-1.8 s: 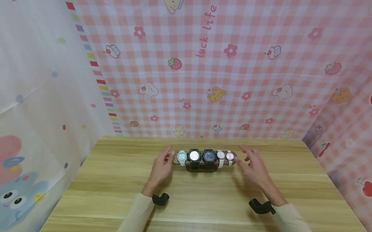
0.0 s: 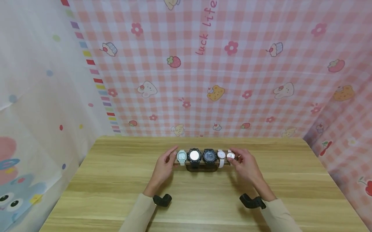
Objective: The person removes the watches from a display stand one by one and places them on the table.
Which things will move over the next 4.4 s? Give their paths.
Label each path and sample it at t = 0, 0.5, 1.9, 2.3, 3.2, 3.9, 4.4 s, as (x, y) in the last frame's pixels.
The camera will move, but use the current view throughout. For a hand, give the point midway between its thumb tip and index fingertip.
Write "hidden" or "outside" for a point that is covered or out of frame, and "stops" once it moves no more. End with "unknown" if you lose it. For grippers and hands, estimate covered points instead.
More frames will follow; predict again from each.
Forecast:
small rose-gold watch with thin pale strap: (231, 157) (233, 156) (242, 160) (245, 163) (243, 179) (239, 185) (237, 186)
right hand: (227, 152) (228, 152) (238, 156) (240, 159) (238, 174) (234, 180) (231, 182)

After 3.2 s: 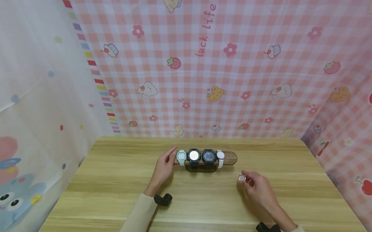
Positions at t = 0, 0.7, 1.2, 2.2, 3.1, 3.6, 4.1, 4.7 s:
small rose-gold watch with thin pale strap: (242, 179) (238, 185) (236, 186) (240, 187) stops
right hand: (238, 174) (233, 180) (230, 181) (232, 177) (226, 156) (220, 152) stops

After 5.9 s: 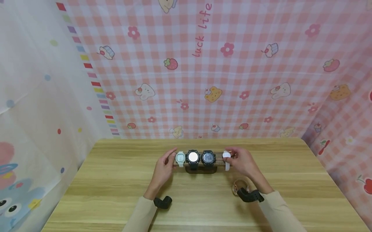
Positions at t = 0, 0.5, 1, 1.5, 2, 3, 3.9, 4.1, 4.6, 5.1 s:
round white-faced watch with lilac strap: (227, 158) (231, 158) (234, 157) (238, 157) (242, 158) (237, 164) (222, 178) (221, 180) (217, 183) (216, 185)
right hand: (222, 152) (225, 152) (229, 152) (233, 152) (236, 153) (232, 160) (217, 174) (216, 176) (213, 179) (211, 181)

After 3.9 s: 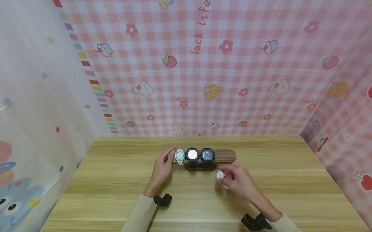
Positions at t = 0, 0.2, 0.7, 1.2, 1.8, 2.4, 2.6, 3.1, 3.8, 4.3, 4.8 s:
round white-faced watch with lilac strap: (221, 176) (220, 177) (216, 181) (215, 182) (213, 185) (213, 187) (213, 187) (212, 187) (220, 189) stops
right hand: (216, 172) (215, 174) (212, 176) (211, 179) (208, 182) (207, 184) (207, 184) (207, 183) (210, 177) (212, 166) (210, 156)

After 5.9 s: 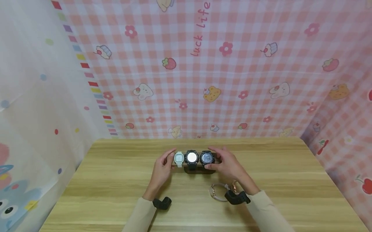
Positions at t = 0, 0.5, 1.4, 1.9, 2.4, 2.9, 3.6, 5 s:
black digital watch with dark face: (207, 158) (207, 158) (210, 158) (213, 158) (216, 158) (222, 158) (230, 158) (241, 160)
right hand: (205, 155) (205, 155) (208, 155) (210, 155) (213, 155) (219, 155) (227, 155) (236, 158)

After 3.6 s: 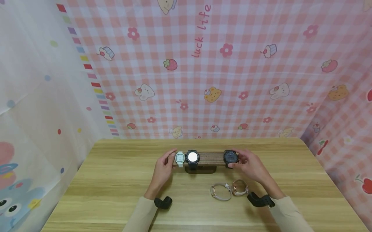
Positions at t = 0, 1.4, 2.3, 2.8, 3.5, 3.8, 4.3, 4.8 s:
black digital watch with dark face: (231, 158) (242, 160) (224, 171) (211, 177) (199, 185) (197, 187) stops
right hand: (227, 155) (236, 158) (219, 167) (205, 174) (194, 181) (193, 182) stops

